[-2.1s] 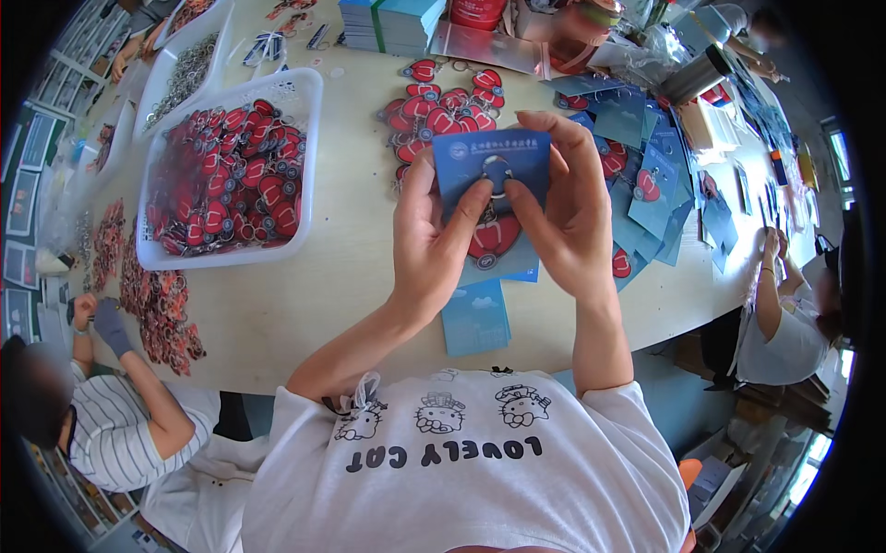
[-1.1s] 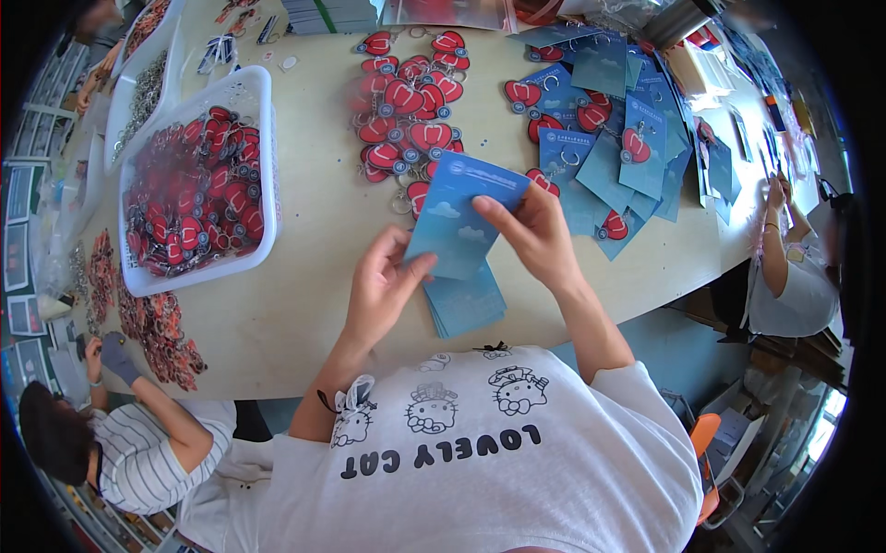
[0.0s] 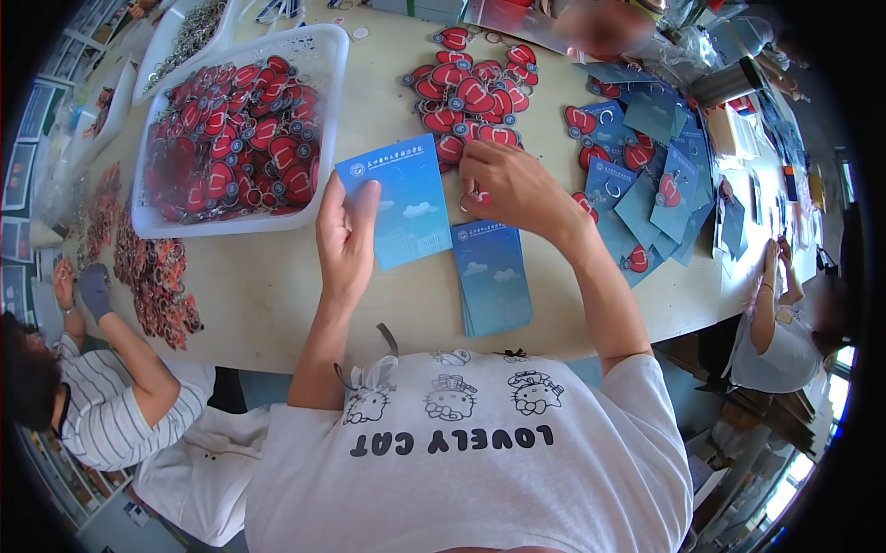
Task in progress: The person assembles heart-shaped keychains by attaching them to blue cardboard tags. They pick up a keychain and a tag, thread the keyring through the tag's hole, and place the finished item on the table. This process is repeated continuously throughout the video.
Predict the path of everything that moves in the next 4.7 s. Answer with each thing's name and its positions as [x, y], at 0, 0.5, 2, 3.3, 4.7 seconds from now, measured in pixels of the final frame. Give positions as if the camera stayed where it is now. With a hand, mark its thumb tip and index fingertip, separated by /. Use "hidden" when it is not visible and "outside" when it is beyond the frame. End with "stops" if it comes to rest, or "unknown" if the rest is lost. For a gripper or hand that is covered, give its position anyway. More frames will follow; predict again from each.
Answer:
blue cardboard tag: [399, 202] [504, 104] [631, 158] [691, 164] hidden
red heart keychain: [478, 198] [525, 173] [536, 195] [668, 159] hidden
blue cardboard tag: [491, 278] [491, 278] [491, 278] [491, 278] [501, 156]
left hand: [371, 183]/[375, 167] [462, 80]/[451, 85] [518, 124]/[522, 94] [471, 258]/[451, 228] [470, 101]/[455, 88]
right hand: [474, 191]/[475, 183] [537, 117]/[539, 112] [568, 116]/[562, 100] [697, 158]/[731, 154] [516, 142]/[522, 133]

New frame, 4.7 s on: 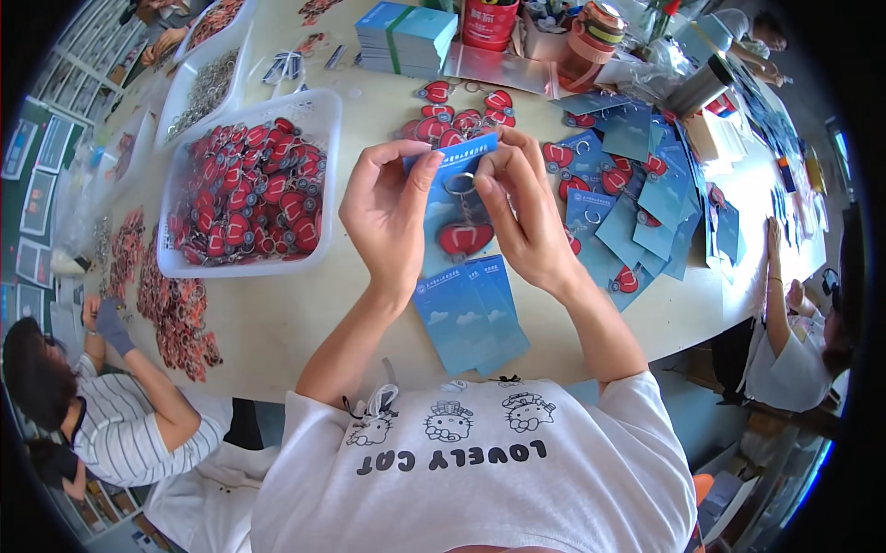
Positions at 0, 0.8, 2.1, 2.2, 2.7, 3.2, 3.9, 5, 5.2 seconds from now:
blue cardboard tag: [454, 198] [472, 204] [624, 173] [624, 173] hidden hidden hidden hidden hidden
blue cardboard tag: [458, 321] [458, 321] [464, 324] [468, 324] [443, 289] [445, 207] [452, 187] [639, 159] [631, 150]
red heart keychain: hidden hidden [477, 173] [466, 161] [473, 148] [466, 212] [457, 218] [632, 168] [622, 137]
left hand: [433, 154]/[421, 145] [451, 192]/[460, 170] [451, 310]/[440, 301] [453, 317]/[446, 310] [412, 270]/[414, 252] [436, 180]/[431, 167] [440, 177]/[432, 162] [463, 296]/[433, 276] [460, 303]/[435, 291]
right hand: [480, 184]/[485, 175] [492, 186]/[530, 139] [492, 181]/[478, 169] [476, 171]/[464, 164] [503, 151]/[499, 147] [477, 180]/[480, 167] [474, 180]/[498, 160] [670, 152]/[699, 134] [568, 158]/[582, 132]

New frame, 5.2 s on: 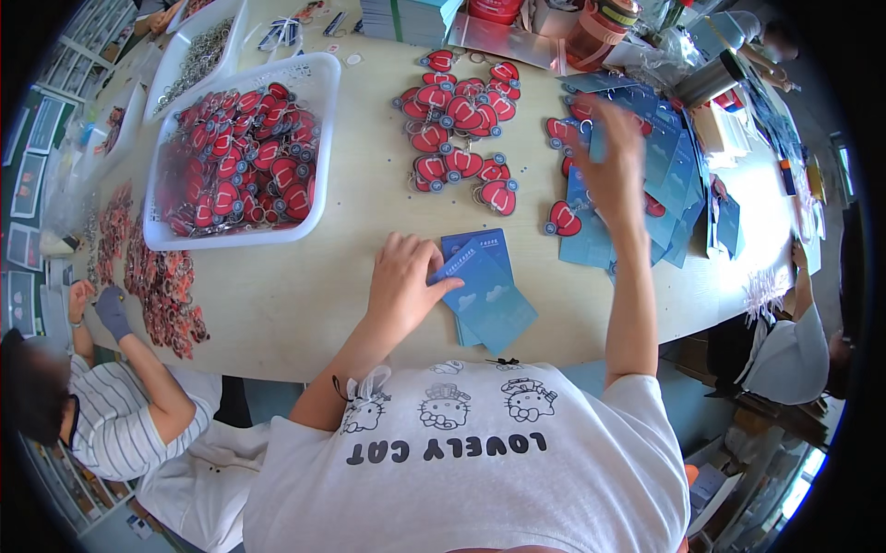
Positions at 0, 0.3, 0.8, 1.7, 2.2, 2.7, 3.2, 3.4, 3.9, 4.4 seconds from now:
blue cardboard tag: [486, 297] [472, 290] [473, 311] [421, 107] [442, 108] [435, 127] [453, 144] [592, 164] hidden hidden
red heart keychain: hidden hidden [501, 165] [475, 179] [461, 157] [458, 178] [461, 193] [557, 188] hidden hidden
blue cardboard tag: hidden [479, 284] [479, 284] [479, 284] [479, 284] [479, 284] [479, 284] [479, 284] [477, 285] [458, 226]
red heart keychain: hidden hidden hidden hidden hidden hidden hidden [501, 73] [508, 73] [547, 114]
left hand: [458, 278]/[432, 264] [446, 274]/[440, 268] [477, 320]/[490, 296] [419, 104]/[418, 99] [441, 121]/[438, 98] [431, 123]/[437, 102] [453, 136]/[441, 100] [477, 243]/[461, 201] [455, 265]/[439, 238] [418, 200]/[417, 190]
right hand: [577, 135]/[592, 109] [467, 133]/[458, 110] [499, 177]/[488, 146] [481, 104]/[483, 99] [469, 101]/[493, 90] [473, 100]/[470, 99] [479, 137]/[480, 121] [614, 148]/[626, 131] [518, 93]/[522, 78] [539, 91]/[538, 98]

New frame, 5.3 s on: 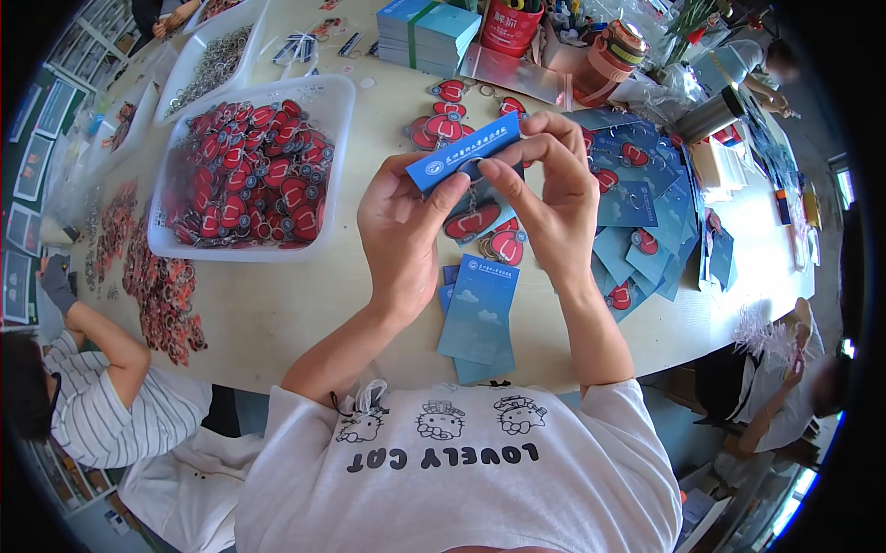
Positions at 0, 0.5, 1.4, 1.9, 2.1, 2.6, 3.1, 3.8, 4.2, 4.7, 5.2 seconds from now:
blue cardboard tag: [468, 180] [475, 201] hidden hidden hidden hidden hidden hidden hidden hidden hidden
red heart keychain: [471, 218] [475, 247] hidden hidden hidden hidden hidden hidden hidden hidden hidden
blue cardboard tag: [478, 310] [478, 310] [481, 324] [421, 232] [418, 169] [461, 177] [474, 195] hidden hidden hidden hidden
red heart keychain: [511, 108] [511, 108] [487, 124] [478, 130] [512, 196] [468, 212] [481, 241] hidden hidden hidden hidden
blue cardboard tag: hidden hidden hidden [472, 325] [472, 325] [472, 325] [472, 325] [488, 323] [483, 317] [428, 153] [463, 177]
red heart keychain: hidden hidden hidden hidden hidden hidden [450, 90] [450, 90] [450, 90] [472, 180] [476, 201]
left hand: [455, 178]/[435, 154] [471, 183]/[443, 143] [472, 288]/[462, 281] [388, 202]/[390, 202] [397, 141]/[400, 139] [464, 169]/[459, 151] [486, 197]/[446, 138] [476, 289]/[470, 283] [464, 303]/[474, 293] [420, 141]/[422, 139] [451, 161]/[451, 140]
right hand: [485, 166]/[499, 154] [489, 174]/[524, 120] [491, 100]/[496, 91] [544, 99]/[523, 104] [517, 141]/[507, 147] [486, 167]/[509, 145] [503, 183]/[531, 136] [501, 102]/[500, 89] [487, 106]/[494, 99] [502, 161]/[503, 155] [492, 161]/[505, 150]

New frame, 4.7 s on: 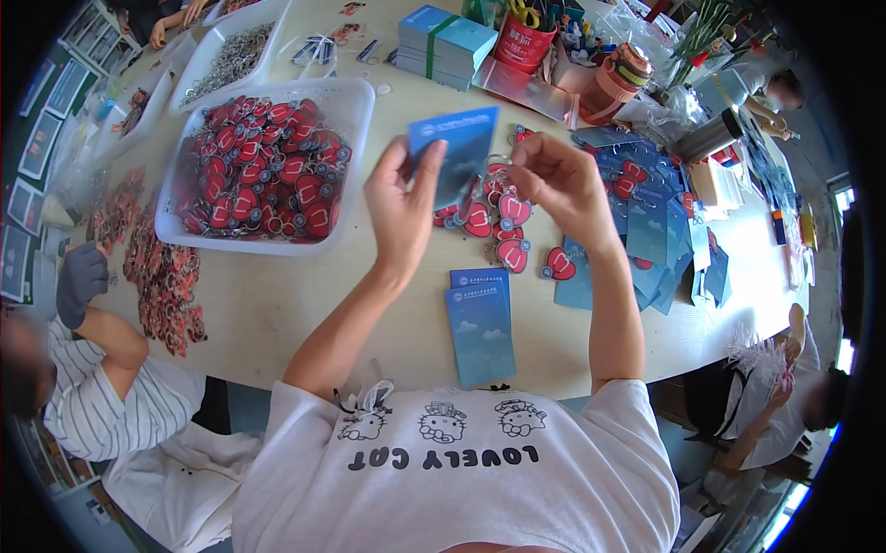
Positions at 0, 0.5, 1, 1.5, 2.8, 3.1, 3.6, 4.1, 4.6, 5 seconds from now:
blue cardboard tag: [451, 156] [486, 179] [500, 176] [508, 192] hidden hidden hidden hidden hidden hidden
red heart keychain: [485, 187] [489, 206] [487, 215] [487, 228] hidden hidden hidden hidden hidden hidden
blue cardboard tag: [480, 335] [480, 335] [480, 335] [480, 335] [480, 335] [480, 335] [499, 334] [472, 291] [568, 207] [585, 206]
red heart keychain: hidden hidden hidden hidden [526, 147] [525, 152] [524, 164] [520, 202] [516, 236] [515, 240]
left hand: [439, 146]/[440, 145] [470, 166]/[469, 147] [482, 181]/[476, 153] [477, 176]/[475, 147] [471, 325]/[452, 286] [466, 329]/[443, 296] [469, 321]/[454, 304] [422, 253]/[422, 246] [498, 188]/[487, 163] [507, 185]/[495, 156]
right hand: [514, 170]/[515, 165] [506, 169]/[518, 160] [505, 179]/[524, 161] [509, 169]/[543, 131] [524, 151]/[524, 141] [520, 144]/[521, 139] [548, 132]/[550, 131] [544, 178]/[549, 168] [519, 180]/[530, 168] [537, 178]/[539, 165]

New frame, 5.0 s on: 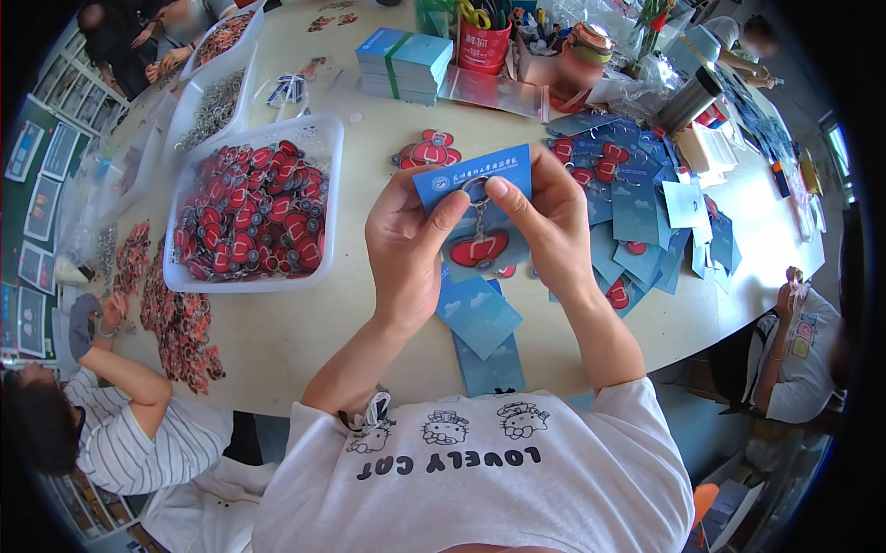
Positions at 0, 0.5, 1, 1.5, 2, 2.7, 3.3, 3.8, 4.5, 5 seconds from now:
blue cardboard tag: [478, 212] [495, 222] hidden hidden hidden hidden hidden hidden hidden hidden
blue cardboard tag: [478, 312] [478, 312] [471, 321] [436, 270] [432, 216] [448, 222] [464, 238] [438, 206] [446, 211] [457, 218]
red heart keychain: hidden hidden [497, 171] [490, 185] [470, 224] [461, 253] [475, 273] [491, 258] [482, 244] [480, 253]
left hand: [460, 196]/[447, 169] [463, 226]/[451, 189] [450, 303]/[431, 288] [407, 240]/[408, 245] [433, 174]/[431, 176] [429, 196]/[436, 173] [460, 214]/[440, 182] [435, 204]/[412, 179] [448, 207]/[429, 179] [445, 197]/[429, 174]
right hand: [489, 183]/[492, 170] [524, 201]/[524, 171] [586, 156]/[594, 133] [486, 182]/[487, 178] [454, 191]/[465, 176] [456, 191]/[460, 161] [474, 216]/[473, 180] [459, 243]/[466, 225] [462, 232]/[467, 212] [475, 187]/[483, 180]

